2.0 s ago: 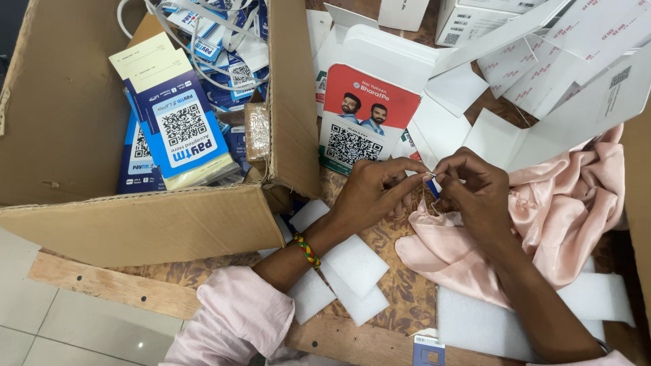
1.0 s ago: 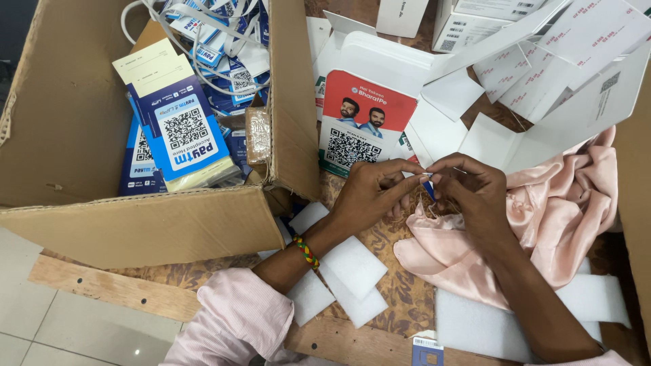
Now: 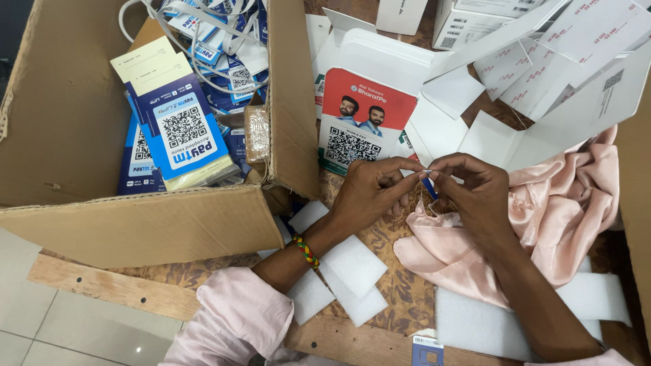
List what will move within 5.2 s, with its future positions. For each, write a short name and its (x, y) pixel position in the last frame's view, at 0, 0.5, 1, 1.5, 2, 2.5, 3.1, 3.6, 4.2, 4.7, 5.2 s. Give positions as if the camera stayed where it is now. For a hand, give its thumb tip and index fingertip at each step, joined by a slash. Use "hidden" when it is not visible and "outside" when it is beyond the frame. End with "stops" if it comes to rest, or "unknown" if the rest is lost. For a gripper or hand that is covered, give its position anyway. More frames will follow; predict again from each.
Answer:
right hand: (434, 173)/(431, 171) (435, 173)/(432, 167) (432, 180)/(442, 166) (436, 179)/(450, 165) (437, 182)/(447, 168) (436, 181)/(448, 165) (440, 173)/(441, 161) (443, 171)/(442, 164) (443, 177)/(440, 165) (439, 175)/(435, 166) (435, 173)/(433, 170)

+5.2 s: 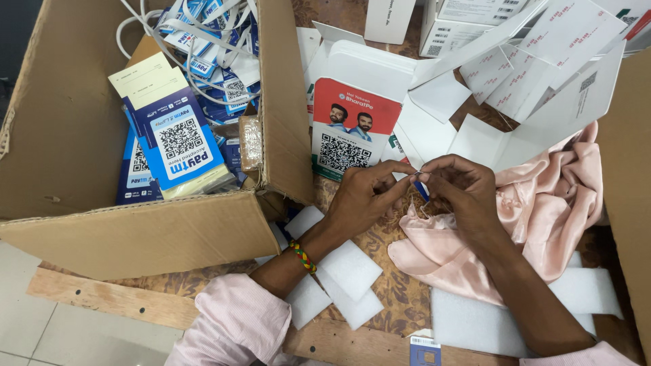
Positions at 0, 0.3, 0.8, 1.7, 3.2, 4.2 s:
left hand: (407, 183)/(414, 170) (410, 181)/(414, 175) (411, 185)/(418, 187) (421, 203)/(422, 161) (414, 194)/(419, 164) (407, 177)/(414, 176)

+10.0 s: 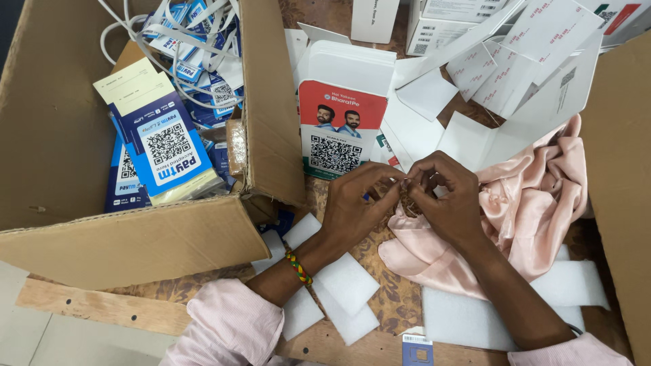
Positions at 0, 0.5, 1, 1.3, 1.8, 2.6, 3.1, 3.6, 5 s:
stack of red BharatPe QR stands: (339, 126) (339, 126) (339, 126) (339, 127) (369, 82) (340, 117) outside outside outside
left hand: (398, 187)/(403, 173) (397, 186)/(398, 174) (399, 193)/(396, 193) (405, 202)/(398, 204) (410, 207)/(400, 208) (375, 169)/(373, 165) (390, 166)/(382, 171) (385, 175)/(387, 160) (378, 151)/(374, 156)
right hand: (412, 183)/(412, 176) (409, 181)/(410, 177) (417, 168)/(417, 153) (380, 169)/(385, 126) (403, 105)/(400, 84) (383, 126)/(383, 117) outside outside outside

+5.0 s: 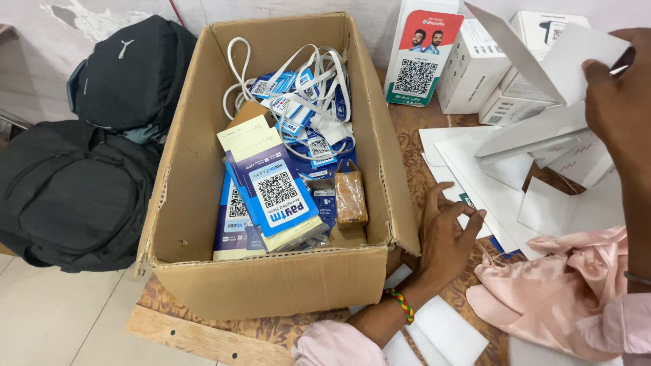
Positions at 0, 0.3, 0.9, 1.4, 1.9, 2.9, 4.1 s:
stack of red BharatPe QR stands: (421, 57) (421, 57) (421, 57) (421, 57) outside outside outside
white folded plastic stand: (549, 56) (430, 111) (441, 128) (418, 80) (428, 50) stops
bunch of white stands with adhesive pads: (575, 165) (575, 165) (575, 165) (575, 165) hidden hidden (640, 137)
white plastic stand panel: (531, 132) (531, 132) (531, 132) (531, 132) (531, 132) (531, 132) (546, 134)
left hand: (483, 214)/(473, 217) (490, 216)/(481, 215) (481, 214)/(474, 217) (479, 217)/(471, 217) (467, 226)/(467, 212) (473, 223)/(469, 216) (481, 220)/(470, 223)
right hand: (585, 68)/(600, 44) (475, 135)/(468, 119) (444, 172)/(436, 161) (429, 101)/(439, 83) (416, 70)/(455, 50) (394, 69)/(458, 40) (571, 125)/(624, 95)

